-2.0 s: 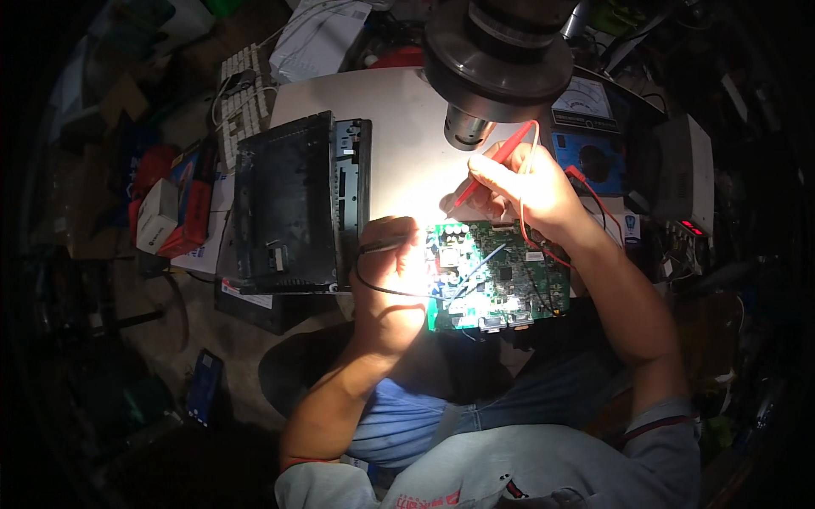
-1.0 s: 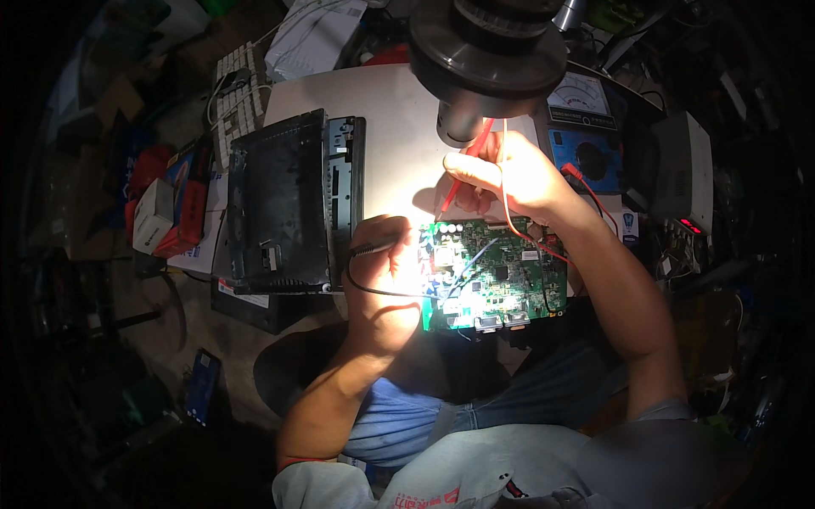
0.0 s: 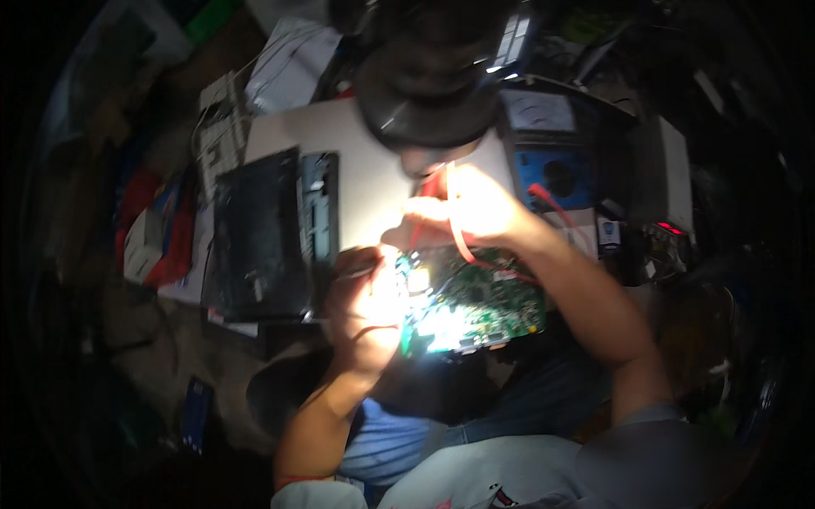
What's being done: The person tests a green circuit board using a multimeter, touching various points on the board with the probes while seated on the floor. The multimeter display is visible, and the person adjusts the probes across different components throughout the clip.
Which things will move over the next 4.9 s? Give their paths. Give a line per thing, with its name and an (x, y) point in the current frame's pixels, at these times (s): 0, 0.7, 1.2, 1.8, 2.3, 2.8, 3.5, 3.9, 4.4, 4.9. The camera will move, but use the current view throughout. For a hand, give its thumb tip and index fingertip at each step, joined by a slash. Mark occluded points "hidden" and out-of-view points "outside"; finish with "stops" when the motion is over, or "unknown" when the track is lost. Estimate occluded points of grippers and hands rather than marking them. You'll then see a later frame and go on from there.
red multimeter probe: (427, 204) (415, 206) (420, 202) (417, 202) (410, 196) (411, 195) (410, 197) (410, 194) (412, 194) (443, 196)
black multimeter probe: (360, 271) (352, 274) (359, 269) (354, 275) (344, 279) (345, 275) stops
left hand: (387, 266)/(394, 261) (376, 269)/(381, 258) (391, 267)/(391, 258) (382, 266)/(390, 260) (368, 263)/(377, 261) (368, 262)/(379, 267) (367, 263)/(377, 261) (369, 262)/(377, 254) stops
right hand: (404, 211)/(430, 230) (393, 213)/(425, 223) (395, 210)/(427, 226) (395, 210)/(431, 222) (386, 214)/(423, 225) (387, 214)/(420, 222) (387, 216)/(422, 226) (388, 213)/(423, 225) (388, 211)/(425, 224) (416, 198)/(430, 208)

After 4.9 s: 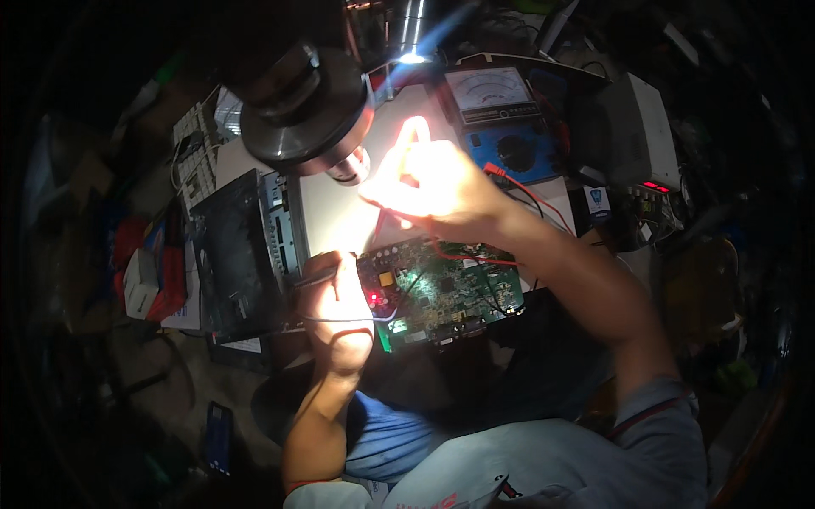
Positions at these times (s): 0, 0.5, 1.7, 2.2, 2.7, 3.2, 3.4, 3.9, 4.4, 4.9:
red multimeter probe: (395, 191) (619, 249) (540, 317) (522, 320) (563, 351) (549, 344) (528, 358) (521, 374) (504, 386) (519, 401)
black multimeter probe: (320, 277) (316, 279) (305, 299) (319, 308) (485, 443) (496, 413) (502, 413) (495, 449) (430, 417) hidden
left hand: (345, 262)/(348, 258) (342, 267)/(345, 261) (340, 282)/(334, 267) (343, 288)/(342, 270) (489, 403)/(492, 383) (486, 384)/(484, 368) (471, 384)/(477, 368) (483, 406)/(481, 395) (474, 408)/(457, 398) (496, 451)/(485, 436)
right hand: (366, 197)/(386, 204) (582, 247)/(584, 247) (518, 329)/(512, 307) (500, 326)/(497, 310) (525, 380)/(534, 346) (509, 376)/(521, 342) (497, 382)/(492, 358) (563, 256)/(553, 230) (508, 400)/(481, 385) (711, 179)/(697, 162)

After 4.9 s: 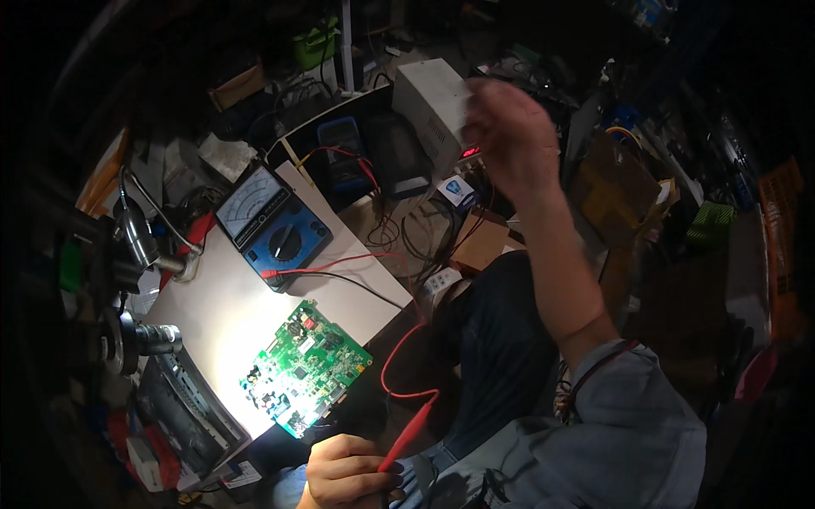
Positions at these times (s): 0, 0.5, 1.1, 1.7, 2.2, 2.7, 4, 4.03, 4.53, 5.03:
red multimeter probe: (406, 436) (393, 431) (396, 441) (343, 411) (323, 328) (314, 319) (335, 206) (319, 217) (311, 253) (348, 347)
black multimeter probe: hidden hidden hidden (350, 499) (218, 452) (240, 440) (252, 427) (249, 434) (241, 411) (326, 365)
left hand: (407, 486)/(390, 477) (397, 479)/(378, 471) (398, 484)/(380, 475) (363, 484)/(346, 466) (225, 434)/(213, 416) (247, 416)/(241, 401) (261, 413)/(254, 404) (258, 416)/(252, 407) (273, 415)/(267, 407) (367, 395)/(337, 352)
right hand: (479, 114)/(457, 110) (443, 213)/(456, 184) (423, 217)/(414, 200) (338, 426)/(308, 426) (313, 339)/(296, 331) (304, 332)/(289, 323) (300, 213)/(287, 193) (292, 231)/(279, 210) (309, 280)/(341, 274) (332, 374)/(318, 362)

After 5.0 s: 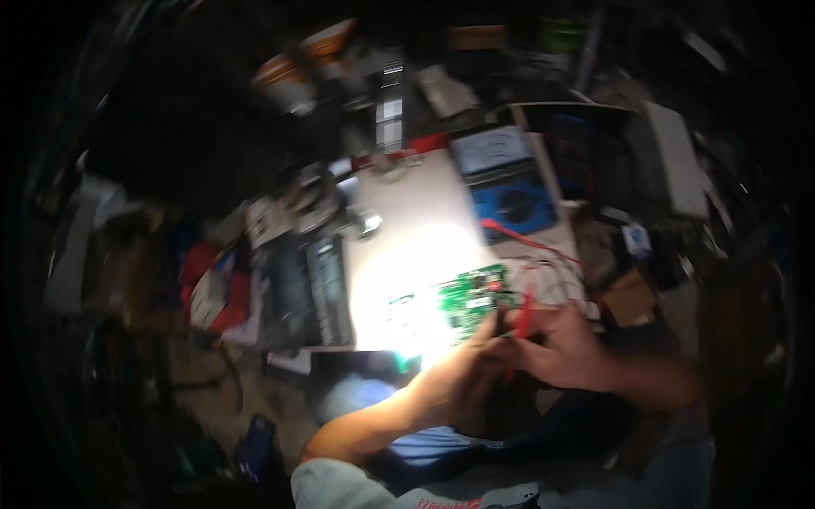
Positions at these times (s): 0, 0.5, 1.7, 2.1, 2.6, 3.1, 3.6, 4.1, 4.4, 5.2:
red multimeter probe: (522, 328) hidden hidden hidden hidden hidden (573, 280) (503, 347) (616, 358) (500, 306)
black multimeter probe: (485, 331) hidden hidden hidden hidden hidden (601, 206) (461, 316) (386, 380) (373, 345)
small white cardboard box: (210, 296) (210, 296) (216, 362) (302, 382) (304, 373) (298, 375) (292, 380) stops
left hand: (497, 376)/(507, 326) (513, 385)/(517, 327) (230, 374)/(209, 381) (311, 394)/(287, 392) (323, 389)/(292, 380) (316, 392)/(291, 382) (319, 388)/(300, 346) (451, 361)/(460, 330) (411, 362)/(404, 339) (394, 328)/(394, 314)
right hand: (494, 343)/(486, 325) (584, 168)/(584, 165) (556, 163)/(572, 157) (545, 164)/(568, 161) (550, 156)/(560, 152) (562, 146)/(571, 158) (573, 241)/(571, 218) (485, 363)/(493, 343) (644, 354)/(660, 313) (477, 309)/(469, 296)

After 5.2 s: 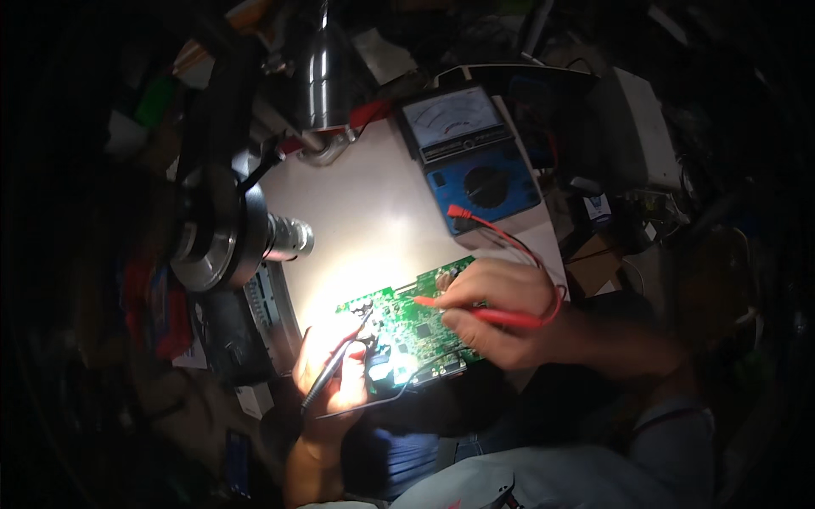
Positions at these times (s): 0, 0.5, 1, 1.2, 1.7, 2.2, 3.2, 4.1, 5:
red multimeter probe: (481, 313) (564, 164) (508, 164) (544, 157) (528, 164) (486, 165) (506, 192) (471, 274) (434, 278)
black multimeter probe: (331, 369) (334, 370) (333, 370) (330, 371) (328, 375) (331, 371) (330, 370) (317, 373) (353, 359)
left hand: (352, 345)/(348, 326) (362, 351)/(357, 330) (358, 350)/(356, 330) (355, 351)/(352, 331) (358, 352)/(356, 332) (360, 353)/(359, 333) (360, 348)/(359, 326) (345, 348)/(342, 330) (372, 335)/(367, 314)
right hand: (452, 319)/(442, 306) (520, 163)/(531, 137) (472, 164)/(492, 145) (503, 129)/(512, 120) (488, 160)/(511, 165) (471, 176)/(497, 180) (483, 198)/(468, 173) (447, 241)/(437, 274) (408, 295)/(405, 289)

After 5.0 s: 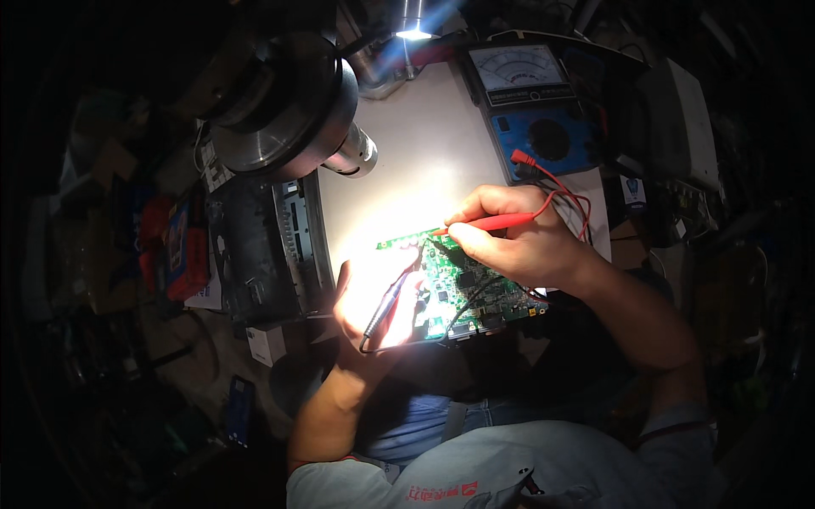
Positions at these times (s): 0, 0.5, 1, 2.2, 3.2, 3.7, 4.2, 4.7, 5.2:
red multimeter probe: (485, 224) (481, 224) (464, 229) (457, 229) (458, 229) (455, 230) (453, 231) (460, 231) (461, 232)
right hand: (457, 238)/(452, 233) (450, 238)/(447, 232) (442, 241)/(442, 235) (439, 245)/(444, 233) stops

